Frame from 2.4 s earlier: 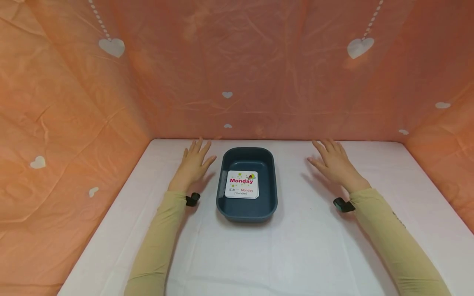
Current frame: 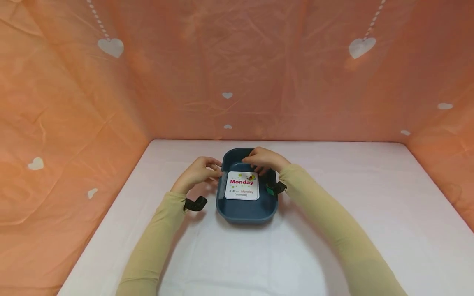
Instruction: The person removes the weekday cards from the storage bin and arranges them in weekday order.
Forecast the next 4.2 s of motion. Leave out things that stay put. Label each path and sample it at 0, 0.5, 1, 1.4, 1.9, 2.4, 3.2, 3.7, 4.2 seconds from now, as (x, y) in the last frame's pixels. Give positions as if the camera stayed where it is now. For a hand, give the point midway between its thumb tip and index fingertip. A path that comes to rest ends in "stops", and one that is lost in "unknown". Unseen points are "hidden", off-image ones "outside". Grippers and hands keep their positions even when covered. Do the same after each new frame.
Monday card: (242, 186) (242, 186) (242, 186) (242, 186) (241, 189) (242, 182) (244, 174) (250, 169) (265, 155)
right hand: (241, 161) (245, 164) (249, 168) (249, 174) (248, 177) (249, 172) (251, 163) (259, 158) (275, 147)

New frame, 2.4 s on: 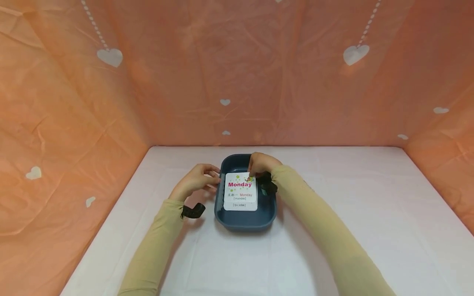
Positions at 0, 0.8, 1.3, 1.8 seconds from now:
Monday card: (241, 187) (242, 180) (248, 174) (263, 161)
right hand: (247, 177) (250, 169) (257, 164) (273, 152)

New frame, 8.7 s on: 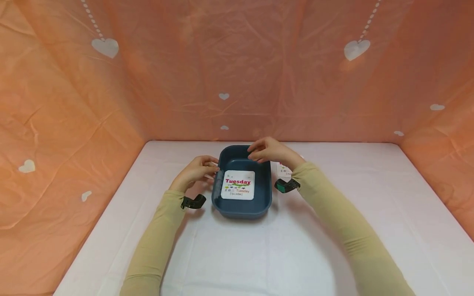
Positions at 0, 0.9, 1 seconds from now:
right hand: (246, 154) (236, 166) (236, 165)

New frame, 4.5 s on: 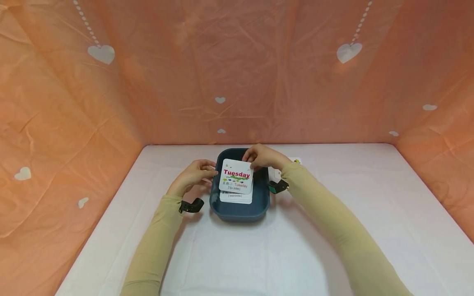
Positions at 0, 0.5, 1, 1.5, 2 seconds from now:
Tuesday card: (236, 176) (241, 169) (249, 155) (262, 147) (279, 148)
right hand: (244, 166) (249, 157) (259, 144) (272, 135) (289, 136)

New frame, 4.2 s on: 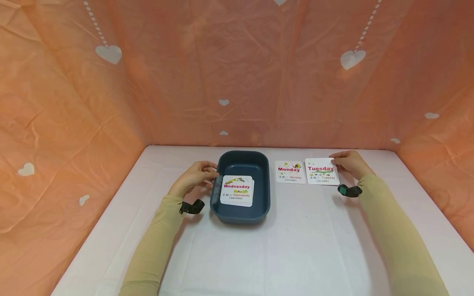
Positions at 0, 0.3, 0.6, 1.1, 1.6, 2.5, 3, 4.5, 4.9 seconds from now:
right hand: (328, 160) (328, 161) (327, 161) (327, 163) (328, 164) (327, 165) (327, 165) (304, 147) (284, 143)

